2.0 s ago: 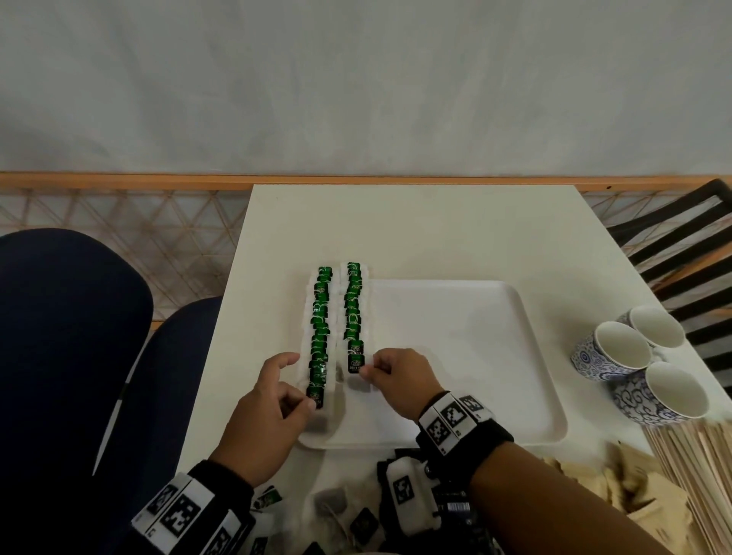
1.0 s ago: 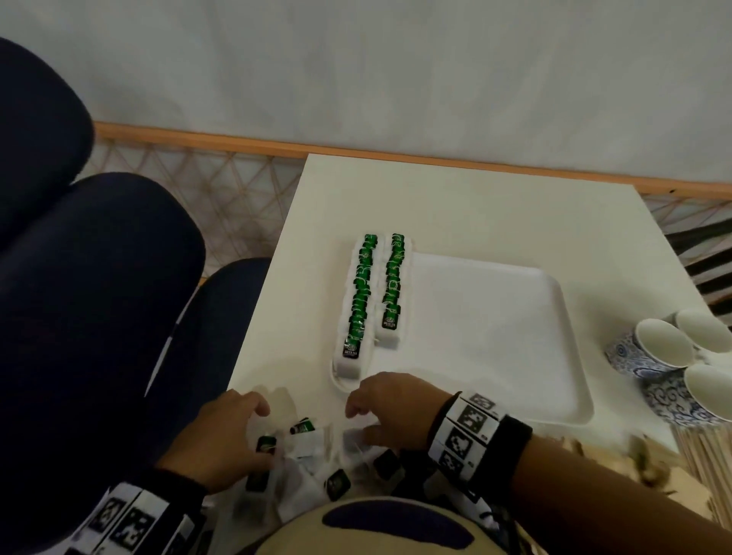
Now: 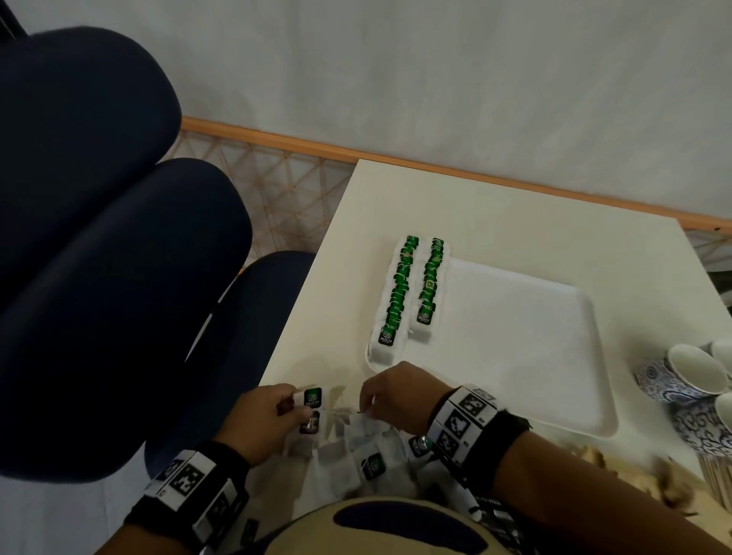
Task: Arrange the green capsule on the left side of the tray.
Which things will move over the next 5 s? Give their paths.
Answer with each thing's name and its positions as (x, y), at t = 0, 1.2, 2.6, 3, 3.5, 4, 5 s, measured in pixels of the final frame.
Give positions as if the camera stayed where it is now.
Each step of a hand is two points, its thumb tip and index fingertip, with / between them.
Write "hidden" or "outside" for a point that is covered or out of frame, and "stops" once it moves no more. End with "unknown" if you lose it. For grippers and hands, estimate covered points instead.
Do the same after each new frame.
white sachet with green tag: (359, 423) (427, 349) (435, 313) (435, 313) (435, 313) (434, 316) (427, 318)
white sachet with green tag: (307, 433) (338, 379) (389, 343) (408, 358) (422, 334) (421, 334) hidden
white sachet with green tag: (309, 400) (329, 347) (382, 317) (384, 320) (373, 320) (371, 324) (405, 337)
left hand: (310, 409)/(293, 420) (327, 355)/(335, 364) (379, 322)/(385, 329) (379, 312)/(379, 326) (370, 312)/(361, 329) (368, 315)/(359, 334) (398, 330)/(389, 343)
right hand: (367, 406)/(362, 409) (429, 346)/(436, 353) (401, 335)/(412, 335) (412, 364)/(419, 352) (424, 332)/(433, 344) (427, 333)/(437, 335) (409, 338)/(418, 349)

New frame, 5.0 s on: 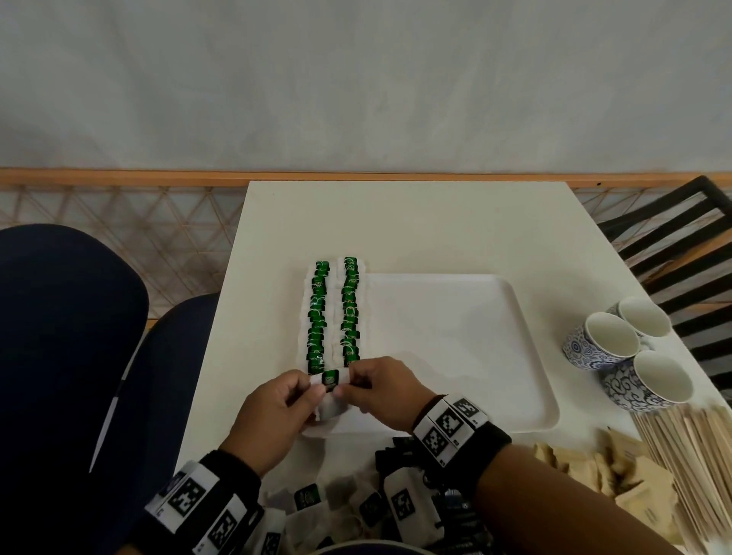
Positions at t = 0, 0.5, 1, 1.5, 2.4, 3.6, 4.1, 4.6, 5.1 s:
white sachet with green tag: (331, 389) (349, 379) (348, 390) (348, 390) hidden hidden hidden hidden hidden
white sachet with green tag: (307, 505) (307, 505) (307, 505) (295, 500) (320, 476) (346, 407) (351, 397) (351, 407) (351, 407)
white sachet with green tag: hidden hidden hidden hidden hidden (320, 500) (320, 500) (320, 500) (338, 490)
white sachet with green tag: hidden hidden hidden hidden hidden (279, 544) (279, 544) (291, 531) (269, 509)
left hand: (320, 386)/(312, 404) (286, 394)/(291, 406) outside/(285, 478) (286, 511)/(260, 523) (291, 554)/(290, 530) (270, 500)/(276, 496) (296, 554)/(283, 530) (305, 542)/(302, 518) (273, 508)/(251, 530)
right hand: (336, 388)/(349, 397) (356, 373)/(373, 384) (319, 490)/(320, 464) (307, 521)/(312, 499) (338, 475)/(320, 445) (357, 397)/(373, 414) (363, 392)/(372, 396) (316, 532)/(330, 476) (329, 503)/(330, 474)

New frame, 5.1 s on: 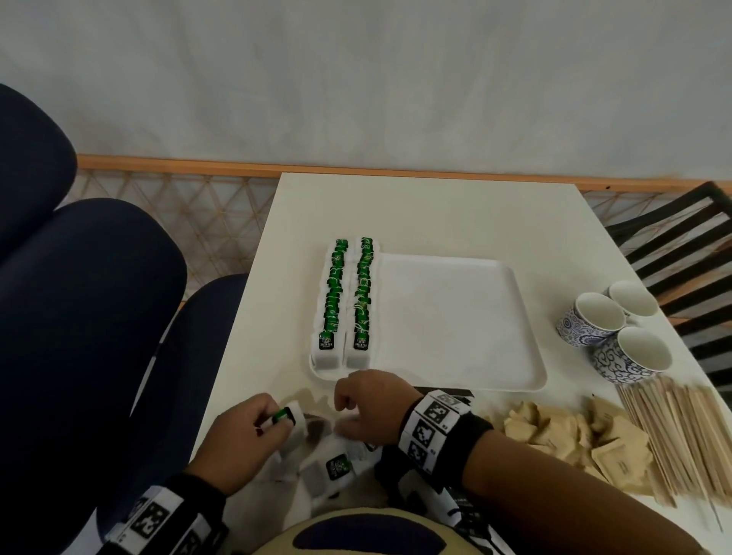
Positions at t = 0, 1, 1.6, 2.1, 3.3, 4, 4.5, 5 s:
white sachet with green tag: (344, 417) (346, 372) (358, 359) (358, 349) hidden hidden hidden hidden
white sachet with green tag: (287, 423) (243, 392) (274, 395) (285, 390) (357, 358) (357, 357) hidden hidden
white sachet with green tag: hidden (348, 424) (348, 424) (348, 424) (348, 424) (333, 400) (321, 380) (325, 363)
left hand: (290, 422)/(272, 435) (242, 387)/(246, 379) (274, 391)/(278, 381) (286, 386)/(289, 385) (292, 383)/(292, 382) (322, 456)/(310, 442) (302, 364)/(318, 413) (323, 358)/(316, 372)
right hand: (336, 425)/(339, 406) (357, 368)/(363, 377) (360, 359)/(377, 366) (357, 349)/(378, 347) (355, 359)/(377, 360) (343, 420)/(350, 408) (324, 389)/(330, 373) (344, 361)/(335, 332)

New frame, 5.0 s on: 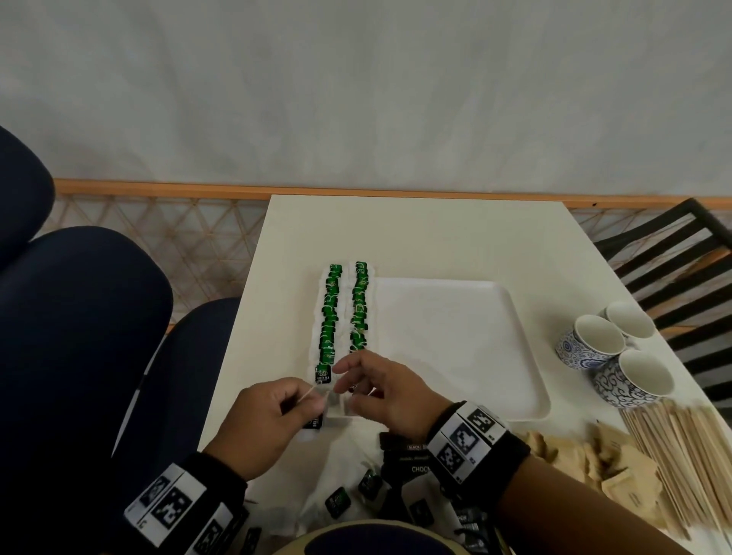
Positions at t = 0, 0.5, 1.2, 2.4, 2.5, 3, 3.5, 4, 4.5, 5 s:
white sachet with green tag: (324, 404) (345, 424) (395, 389) (354, 387) stops
white sachet with green tag: (369, 486) (369, 486) (369, 486) (369, 486) (369, 486) (360, 481) (343, 462) (321, 506) (281, 531) (267, 510)
left hand: (322, 400)/(315, 416) (337, 429)/(350, 386) (366, 396)/(361, 370) (332, 409)/(337, 376) (325, 437)/(325, 408) (294, 544)/(285, 485) (288, 492)/(283, 487) (320, 519)/(310, 494) (281, 515)/(282, 496) (252, 513)/(268, 537)
right hand: (344, 403)/(334, 373) (336, 432)/(348, 415) (388, 379)/(413, 400) (361, 388)/(374, 379) (354, 424)/(362, 415) (364, 484)/(354, 455) (335, 468)/(355, 452) (326, 498)/(329, 489) outside/(343, 538) outside/(343, 547)

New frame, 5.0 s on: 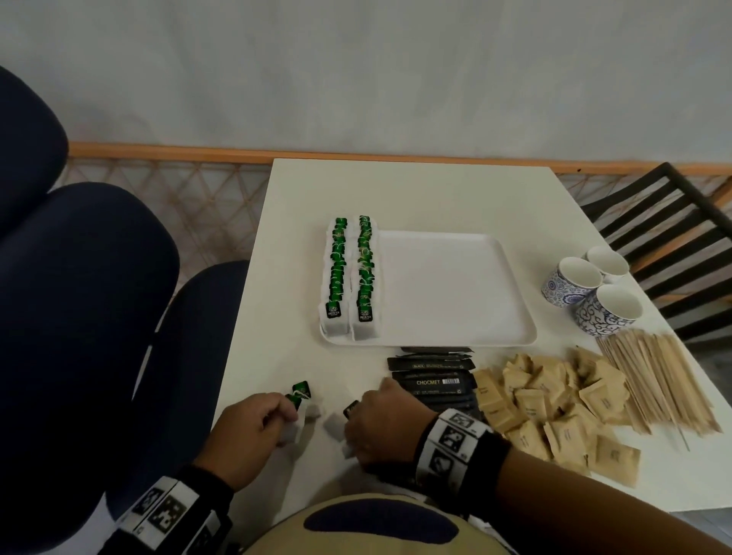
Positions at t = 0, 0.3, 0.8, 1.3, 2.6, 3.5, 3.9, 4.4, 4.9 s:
white sachet with green tag: (296, 404) (300, 400) (318, 370) (335, 343) (320, 311) (337, 311) stops
white sachet with green tag: (341, 420) (341, 420) (341, 420) (341, 420) (341, 420) (341, 420) (341, 420) (341, 420) (351, 382)
white sachet with green tag: (349, 450) (365, 403) (354, 356) (381, 323) (366, 324) stops
left hand: (280, 415)/(297, 427) (297, 406)/(307, 425) (354, 344)/(347, 374) (344, 338)/(344, 354) (326, 318)/(331, 316) (343, 326)/(341, 297) (341, 327)/(346, 314) (320, 369)/(322, 353) (316, 396)/(304, 389)
right hand: (352, 447)/(359, 440) (361, 407)/(372, 403) (349, 352)/(359, 318) (384, 319)/(394, 322) (354, 323)/(374, 327) (371, 329)/(396, 329) (368, 325)/(387, 328) (359, 338)/(362, 327) (344, 390)/(346, 388)

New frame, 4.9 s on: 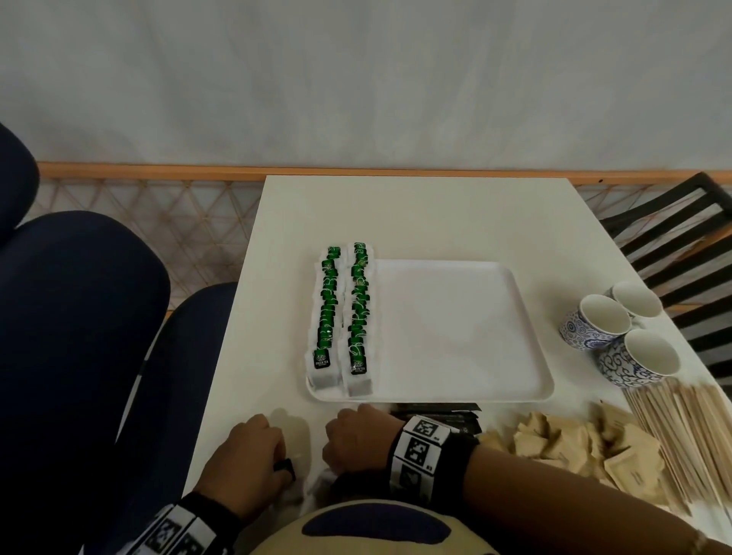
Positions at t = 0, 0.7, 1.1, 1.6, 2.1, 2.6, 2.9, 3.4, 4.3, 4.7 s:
white sachet with green tag: (342, 443) (354, 389) (340, 385) (324, 374) (329, 381) hidden hidden hidden hidden hidden
white sachet with green tag: (286, 475) (310, 407) (307, 388) (264, 405) (320, 361) (372, 372) (380, 377) (366, 376) stops
left hand: (300, 466)/(285, 461) (330, 393)/(331, 400) (331, 386)/(323, 390) (277, 398)/(279, 396) (313, 368)/(315, 341) (360, 381)/(351, 375) (367, 381)/(363, 361) (362, 382)/(360, 353) (338, 378)/(328, 346) (341, 395)/(334, 376)
right hand: (332, 457)/(336, 452) (365, 388)/(359, 358) (341, 379)/(349, 376) (334, 362)/(339, 364) (326, 364)/(328, 340) (371, 371)/(395, 376) (380, 376)/(401, 382) (365, 376)/(389, 379) (372, 374)/(389, 376) (379, 353)/(389, 358)

